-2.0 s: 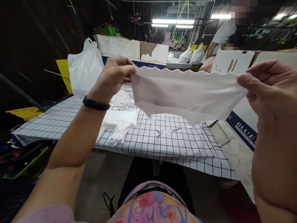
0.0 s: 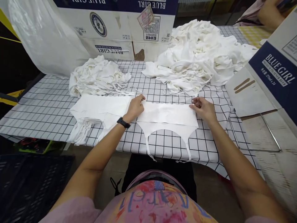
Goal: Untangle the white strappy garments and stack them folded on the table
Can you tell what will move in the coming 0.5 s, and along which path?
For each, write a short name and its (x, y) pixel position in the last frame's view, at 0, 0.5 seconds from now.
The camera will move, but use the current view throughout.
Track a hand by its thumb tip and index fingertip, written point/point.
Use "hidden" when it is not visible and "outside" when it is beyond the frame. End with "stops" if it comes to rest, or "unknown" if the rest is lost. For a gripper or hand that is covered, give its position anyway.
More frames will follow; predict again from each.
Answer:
left hand: (141, 105)/(146, 100) (161, 129)/(165, 117)
right hand: (191, 105)/(192, 101) (194, 114)/(196, 108)

